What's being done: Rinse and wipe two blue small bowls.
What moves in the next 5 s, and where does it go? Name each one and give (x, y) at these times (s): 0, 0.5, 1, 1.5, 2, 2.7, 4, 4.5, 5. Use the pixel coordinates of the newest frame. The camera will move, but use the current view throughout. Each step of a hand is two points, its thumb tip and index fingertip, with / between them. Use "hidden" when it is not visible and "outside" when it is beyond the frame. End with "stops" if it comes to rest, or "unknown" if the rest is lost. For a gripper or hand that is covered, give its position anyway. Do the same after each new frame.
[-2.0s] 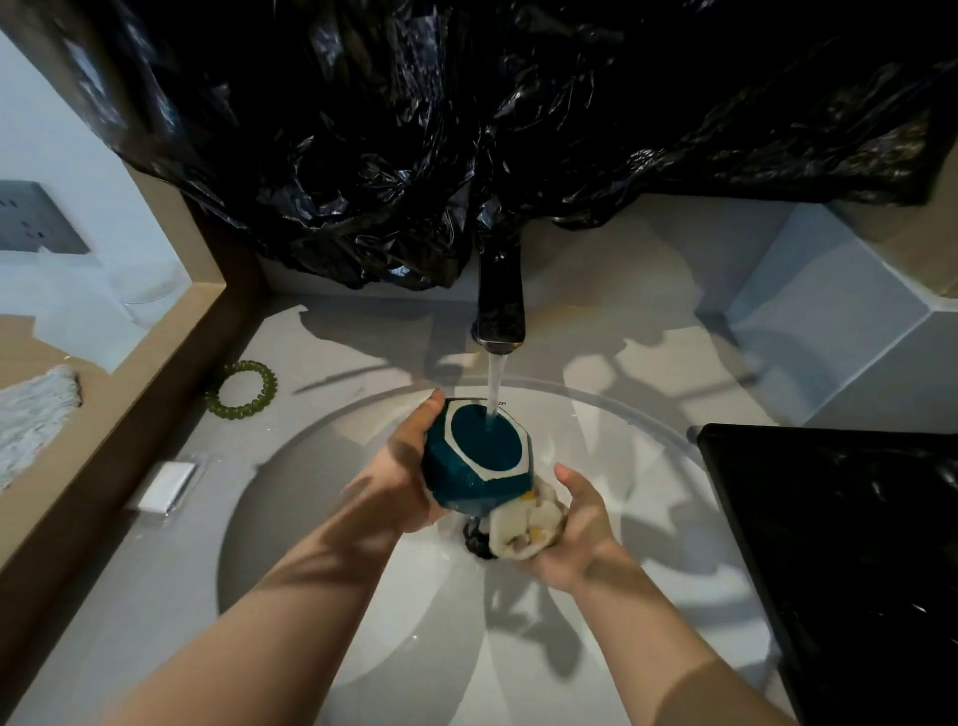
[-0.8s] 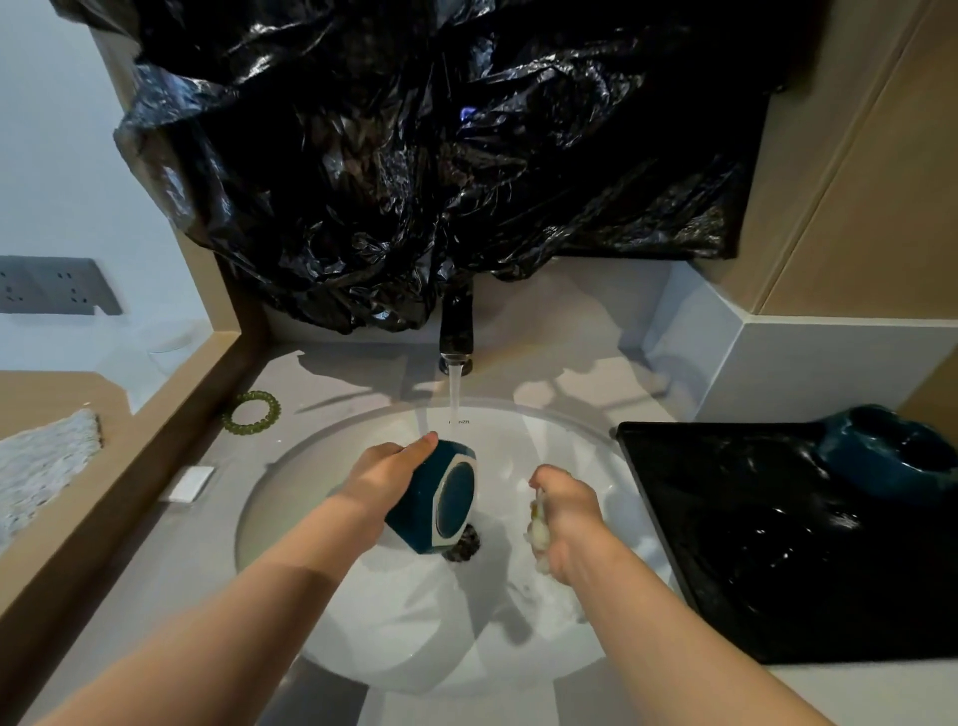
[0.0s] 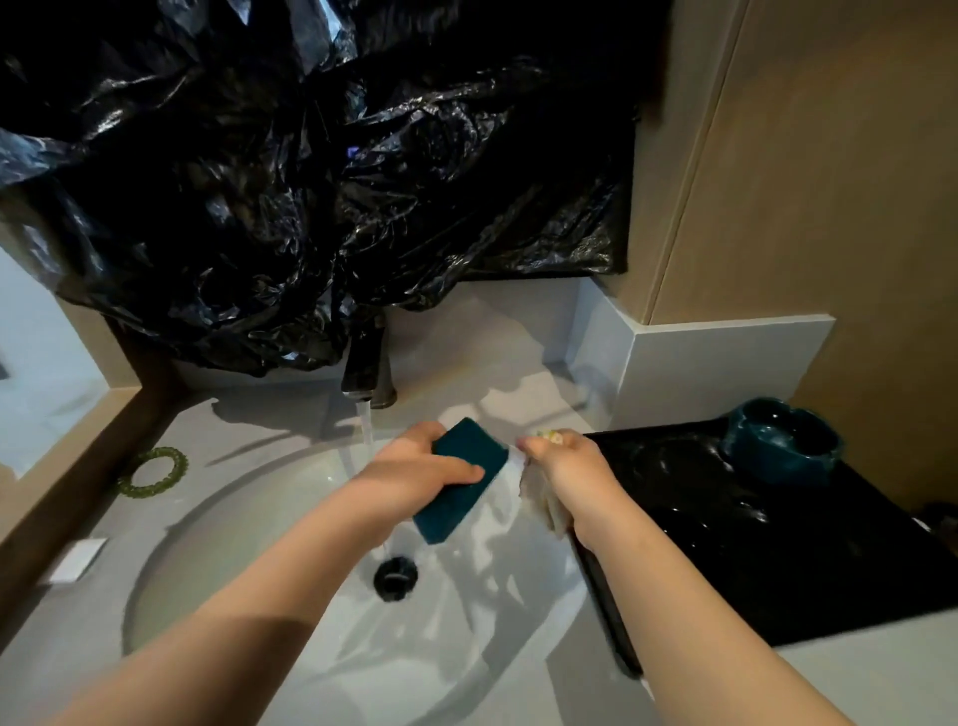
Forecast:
blue faceted ceramic bowl: (461, 477) (698, 438) (810, 537) (827, 537) (827, 537) (827, 537) hidden hidden hidden
blue faceted ceramic bowl: (781, 443) (781, 443) (781, 443) (781, 443) (768, 445) (619, 428) (387, 511) stops
stained white cloth: (542, 486) (761, 472) (889, 561) (897, 530) (845, 475) (710, 458) (445, 492) (447, 466) (382, 479)
left hand: (477, 464)/(464, 448) (717, 473)/(704, 443) (808, 584)/(802, 552) (812, 457)/(778, 468) (750, 432)/(740, 439) (592, 422)/(594, 416) (367, 516)/(375, 514) stops
right hand: (518, 437)/(523, 457) (730, 422)/(745, 441) (830, 519)/(868, 530) (851, 474)/(865, 491) (819, 436)/(824, 446) (676, 408)/(690, 435) (440, 457)/(436, 467) (456, 431)/(457, 456) (395, 434)/(385, 472)

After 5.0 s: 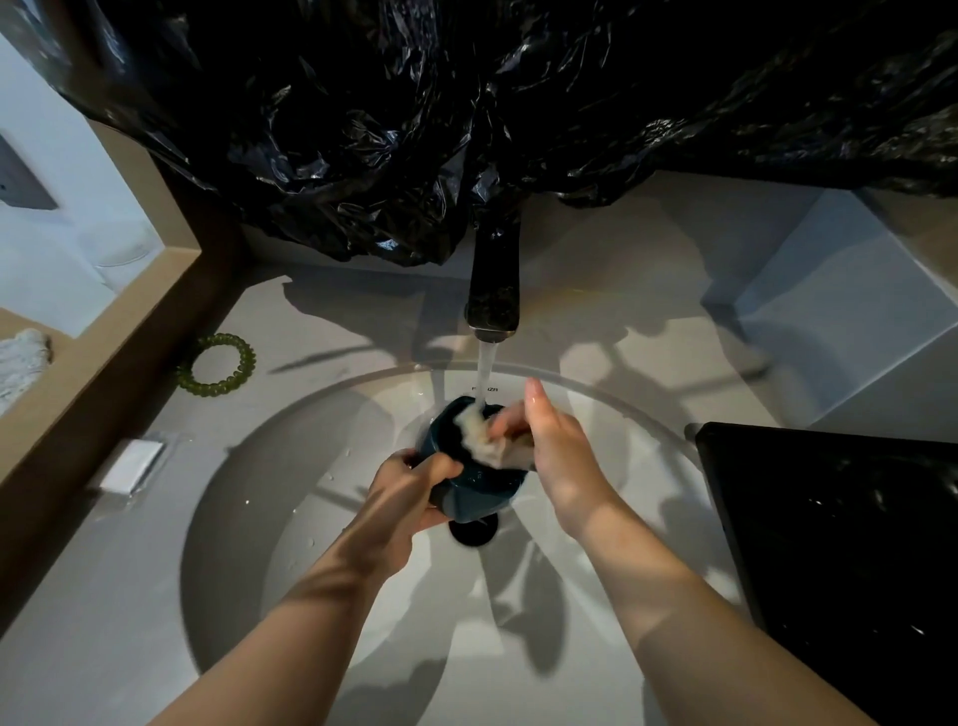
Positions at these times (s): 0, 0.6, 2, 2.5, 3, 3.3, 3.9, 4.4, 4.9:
blue faceted ceramic bowl: (473, 463) (466, 445) (471, 478) (477, 525) (468, 479) (484, 525) (469, 477) (460, 476) (485, 524)
stained white cloth: (491, 440) (488, 494) (499, 499) (460, 485) (495, 493) (468, 483) (498, 474) (489, 491) (464, 460)
left hand: (461, 466)/(465, 461) (455, 440)/(451, 423) (461, 452)/(450, 429) (463, 483)/(465, 475) (450, 462)/(455, 449) (470, 479)/(475, 463) (462, 455)/(457, 430) (454, 452)/(441, 430) (467, 481)/(469, 468)
right hand: (516, 382)/(497, 432) (505, 438)/(511, 423) (504, 458)/(502, 476) (452, 459)/(451, 450) (501, 472)/(491, 477) (464, 456)/(462, 447) (502, 444)/(498, 437) (492, 496)/(475, 498) (466, 452)/(460, 451)

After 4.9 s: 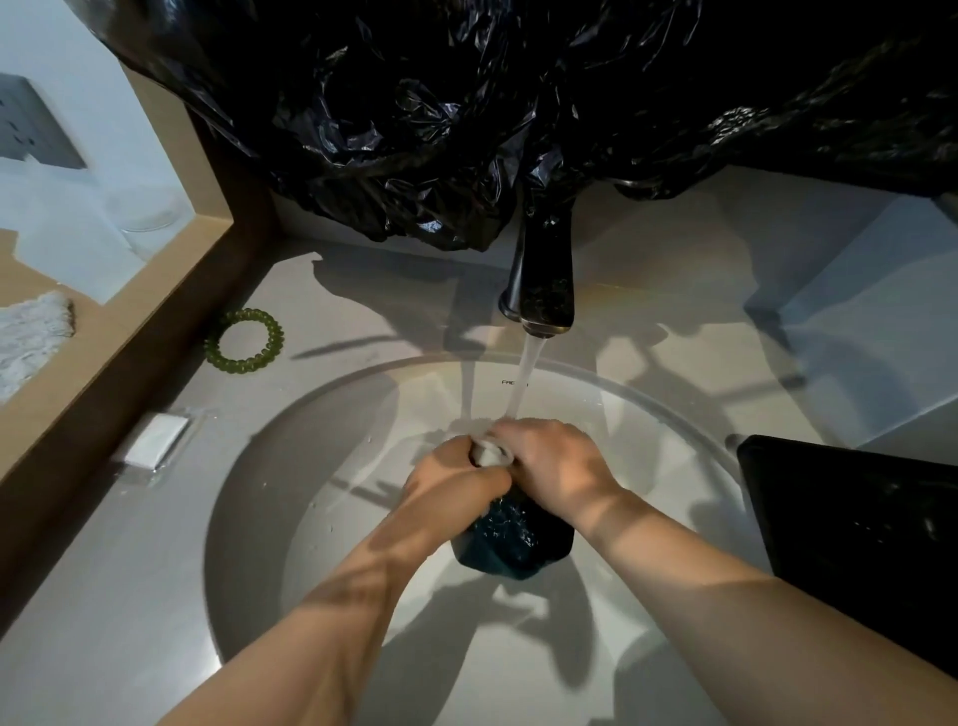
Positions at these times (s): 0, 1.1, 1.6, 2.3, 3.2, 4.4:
blue faceted ceramic bowl: (512, 524) (486, 460) (508, 509) (508, 486) (484, 447) (485, 488)
stained white cloth: (491, 455) (522, 485) (546, 514) (533, 469) (487, 525) (524, 530)
left hand: (494, 478)/(496, 464) (467, 440)/(450, 406) (491, 470)/(501, 435) (492, 463)/(498, 423) (473, 435)/(459, 396) (481, 449)/(488, 435)
right hand: (494, 448)/(487, 446) (511, 450)/(514, 463) (512, 442)/(492, 419) (516, 421)/(509, 415) (474, 492)/(470, 484) (472, 486)/(461, 458)

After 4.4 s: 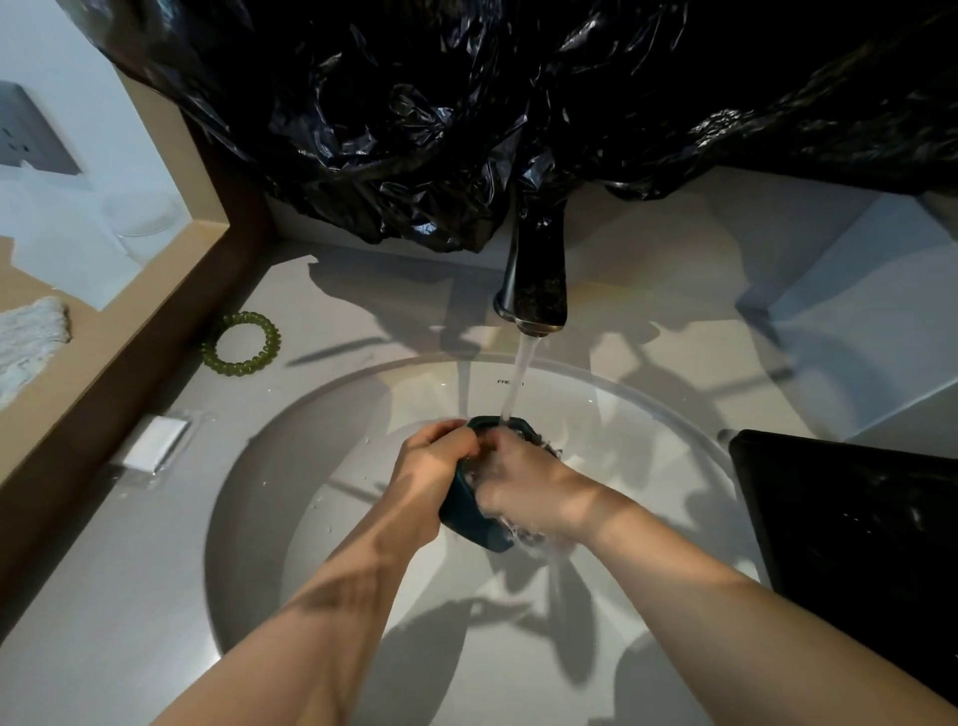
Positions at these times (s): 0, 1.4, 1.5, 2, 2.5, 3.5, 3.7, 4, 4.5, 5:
blue faceted ceramic bowl: (482, 486) (485, 468) (482, 470) (482, 469) (486, 483) (483, 453) (473, 457) (488, 468) (482, 462) (497, 480)
stained white cloth: (521, 527) (541, 426) (541, 424) (517, 448) (478, 460) (480, 446) (489, 426) (497, 467) (494, 458) (559, 518)
left hand: (477, 448)/(484, 434) (475, 453)/(464, 429) (479, 450)/(461, 431) (482, 449)/(459, 433) (479, 437)/(459, 431) (467, 425)/(469, 425) (473, 430)/(484, 432) (476, 425)/(477, 428) (474, 424)/(482, 438) (489, 417)/(534, 445)
right hand: (469, 484)/(458, 457) (509, 470)/(499, 463) (501, 462)/(480, 447) (484, 481)/(513, 509) (457, 505)/(465, 487) (467, 505)/(474, 434) (451, 515)/(454, 435) (492, 512)/(484, 483) (464, 523)/(465, 484) (493, 469)/(481, 453)

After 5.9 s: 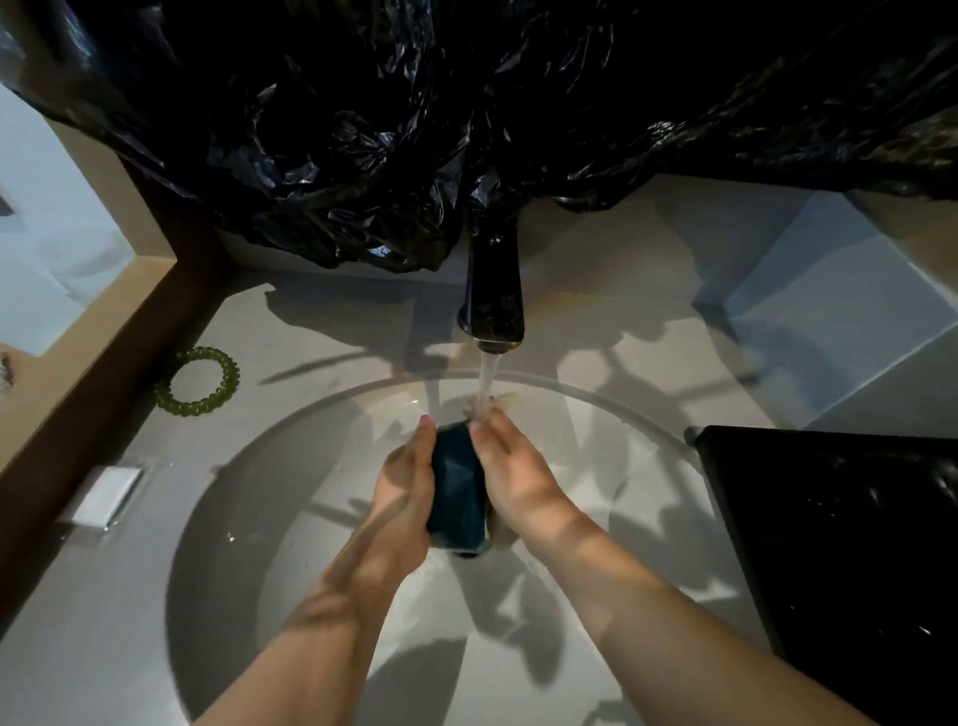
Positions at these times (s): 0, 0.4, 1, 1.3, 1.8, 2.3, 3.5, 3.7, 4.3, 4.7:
blue faceted ceramic bowl: (458, 486) (460, 523) (457, 512) (429, 524) (458, 470) (456, 492) (470, 490) (472, 438) (453, 437) (431, 447)
stained white cloth: (498, 524) (427, 431) (465, 465) (475, 479) (491, 502) hidden (505, 467) (487, 520) (501, 498) (452, 457)
left hand: (427, 408)/(450, 438) (437, 443)/(472, 457) (436, 406)/(472, 442) (421, 413)/(465, 436) (434, 400)/(459, 424) (442, 382)/(475, 411) (462, 362)/(495, 419) (434, 358)/(470, 387) (436, 387)/(469, 402) (399, 426)/(451, 434)
right hand: (467, 417)/(454, 394) (440, 452)/(409, 423) (466, 426)/(438, 405) (434, 465)/(412, 411) (488, 428)/(478, 409) (459, 400)/(444, 387) (469, 391)/(456, 415) (506, 403)/(466, 414) (505, 414)/(464, 418) (452, 459)/(448, 422)

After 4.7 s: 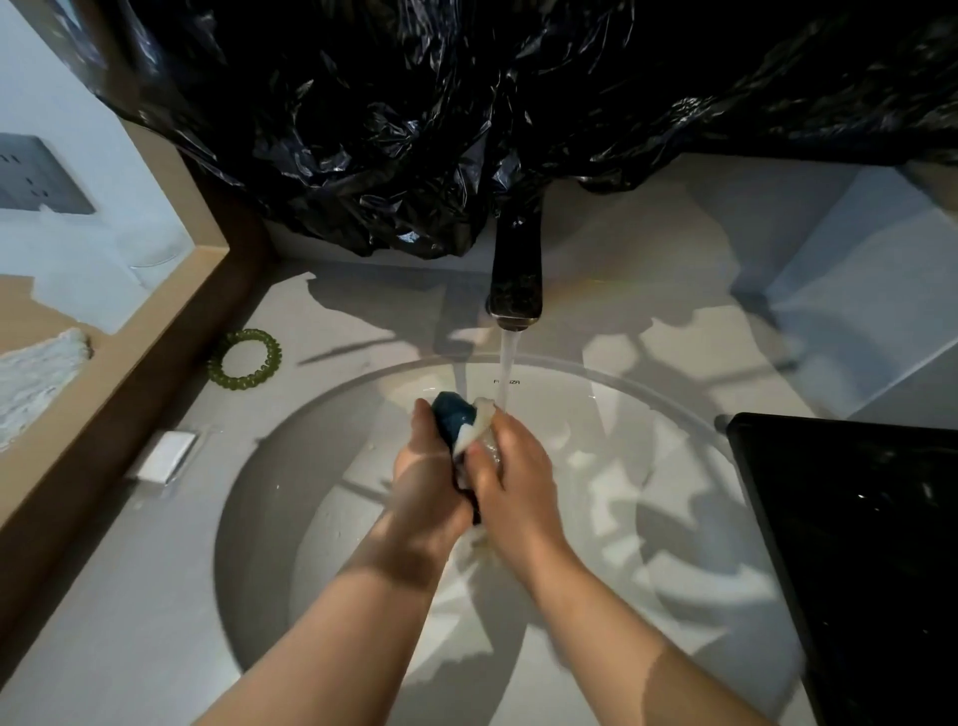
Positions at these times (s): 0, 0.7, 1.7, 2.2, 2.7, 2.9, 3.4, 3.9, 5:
blue faceted ceramic bowl: (455, 427) (472, 436) (480, 517) (470, 482) (501, 444) (500, 452) (474, 465) (476, 465) (488, 457)
stained white cloth: (474, 436) (521, 444) (487, 426) (508, 508) (504, 541) (535, 396) (512, 435) (533, 509) (537, 489)
left hand: (425, 406)/(475, 415) (427, 395)/(475, 408) (530, 466)/(519, 476) (503, 413)/(493, 443) (485, 389)/(508, 414) (516, 381)/(524, 422) (454, 406)/(503, 437) (468, 401)/(515, 421) (480, 391)/(513, 415)
right hand: (474, 436)/(472, 403) (532, 413)/(514, 423) (490, 419)/(495, 448) (493, 398)/(470, 399) (534, 365)/(501, 400) (504, 370)/(507, 409) (502, 389)/(494, 401) (490, 464)/(469, 464) (496, 468)/(471, 465)

